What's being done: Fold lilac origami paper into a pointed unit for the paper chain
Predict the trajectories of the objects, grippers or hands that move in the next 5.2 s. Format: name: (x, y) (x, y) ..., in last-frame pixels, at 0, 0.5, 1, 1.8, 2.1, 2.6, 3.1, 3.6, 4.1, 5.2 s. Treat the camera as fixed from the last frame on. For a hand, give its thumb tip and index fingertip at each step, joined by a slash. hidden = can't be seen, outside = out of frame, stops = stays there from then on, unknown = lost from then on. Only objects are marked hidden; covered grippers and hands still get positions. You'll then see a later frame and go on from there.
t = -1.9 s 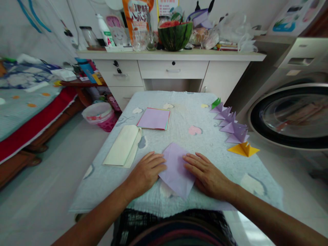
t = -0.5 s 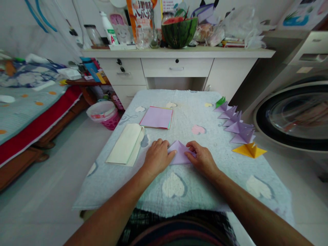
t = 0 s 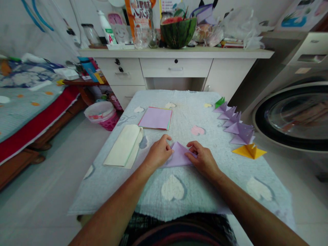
lilac origami paper sheet: (178, 156) (178, 156) (180, 155) (183, 157) (183, 157) (184, 157) (184, 158) stops
left hand: (171, 151)/(172, 142) (173, 150)/(169, 148) (175, 149)/(175, 141) (181, 147)/(181, 151) (181, 146)/(181, 150) (182, 147)/(182, 151) (184, 149)/(183, 150) stops
right hand: (187, 154)/(187, 148) (186, 154)/(186, 148) (190, 150)/(189, 144) (187, 150)/(190, 154) (187, 150)/(189, 154) (188, 150)/(188, 152) (187, 149)/(189, 154) (187, 150)/(188, 154) stops

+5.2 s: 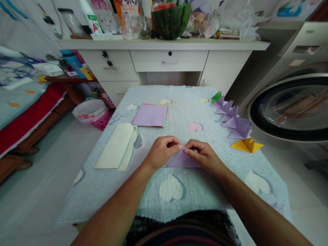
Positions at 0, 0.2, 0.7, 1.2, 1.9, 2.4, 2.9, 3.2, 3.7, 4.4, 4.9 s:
lilac origami paper sheet: (182, 158) (182, 158) (183, 157) (183, 157) (179, 147) (183, 143) (180, 142) (180, 142) (181, 141) (179, 143) (179, 144)
left hand: (182, 146)/(181, 149) (183, 146)/(182, 149) (183, 148)/(181, 149) (182, 147)/(180, 149) (176, 136)/(174, 138) (177, 134)/(177, 137) (176, 135)/(175, 136) (175, 134)/(175, 136) (175, 135)/(173, 132) (175, 147)/(178, 143) (174, 147)/(178, 141)

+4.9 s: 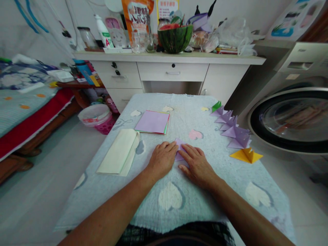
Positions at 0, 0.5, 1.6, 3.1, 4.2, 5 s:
lilac origami paper sheet: (179, 152) (179, 152) (180, 152) (179, 152) (184, 157) (182, 160)
left hand: (174, 154)/(179, 148) (175, 155)/(180, 149) (177, 149)/(179, 149) (176, 145)/(175, 139) (186, 150)/(185, 148) (186, 148)/(186, 148)
right hand: (180, 166)/(178, 151) (181, 164)/(178, 151) (181, 164)/(178, 152) (183, 160)/(180, 152) (191, 150)/(190, 154) (190, 152)/(189, 156)

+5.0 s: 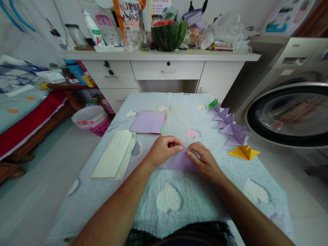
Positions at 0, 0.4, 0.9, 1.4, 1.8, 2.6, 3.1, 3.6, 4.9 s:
lilac origami paper sheet: (180, 161) (179, 161) (178, 159) (179, 157) (175, 156) (175, 155) (177, 153) (178, 151) (173, 154)
left hand: (183, 148)/(183, 148) (182, 147)/(182, 149) (180, 144)/(178, 146) (180, 142)/(180, 143) (177, 141)/(178, 144) (176, 142)/(176, 143) (176, 141)/(176, 142) (172, 140)/(174, 140) (157, 174)/(157, 168)
right hand: (187, 152)/(187, 156) (187, 153)/(186, 157) (186, 153)/(186, 157) (189, 152)/(185, 149) (179, 162)/(176, 160) (176, 170)/(174, 160) (176, 176)/(174, 162) (175, 176)/(173, 162) (176, 173)/(174, 161)

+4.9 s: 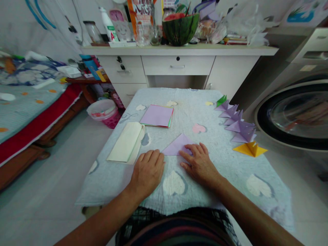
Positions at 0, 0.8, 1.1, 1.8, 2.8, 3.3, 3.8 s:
left hand: (164, 162)/(164, 157) (174, 165)/(175, 163) (174, 165)/(175, 161) (173, 165)/(176, 162) (169, 165)/(169, 160) (162, 165)/(162, 161) (165, 156)/(166, 147)
right hand: (181, 163)/(179, 153) (185, 168)/(181, 155) (196, 170)/(191, 155) (216, 168)/(212, 157) (183, 171)/(180, 157) (212, 167)/(209, 157) (198, 153)/(198, 146)

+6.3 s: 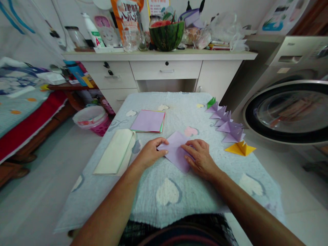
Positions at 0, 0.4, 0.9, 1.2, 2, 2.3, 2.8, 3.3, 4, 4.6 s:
lilac origami paper sheet: (178, 150) (177, 150) (181, 150) (181, 149) (180, 148) (180, 148) (180, 148) (178, 149) (176, 159) (170, 148)
left hand: (167, 152)/(169, 145) (168, 151)/(168, 146) (170, 149)/(170, 142) (169, 149)/(169, 141) (167, 147)/(169, 140) (168, 147)/(170, 141) (168, 147)/(170, 143) (170, 149)/(174, 149) (173, 149)/(173, 149) (165, 140)/(164, 139)
right hand: (186, 156)/(180, 147) (183, 158)/(179, 150) (193, 148)/(192, 140) (198, 148)/(198, 137) (196, 147)/(193, 144) (195, 147)/(192, 146) (193, 147)/(191, 146) (184, 147)/(180, 148) (176, 144)/(175, 141) (176, 158)/(172, 145)

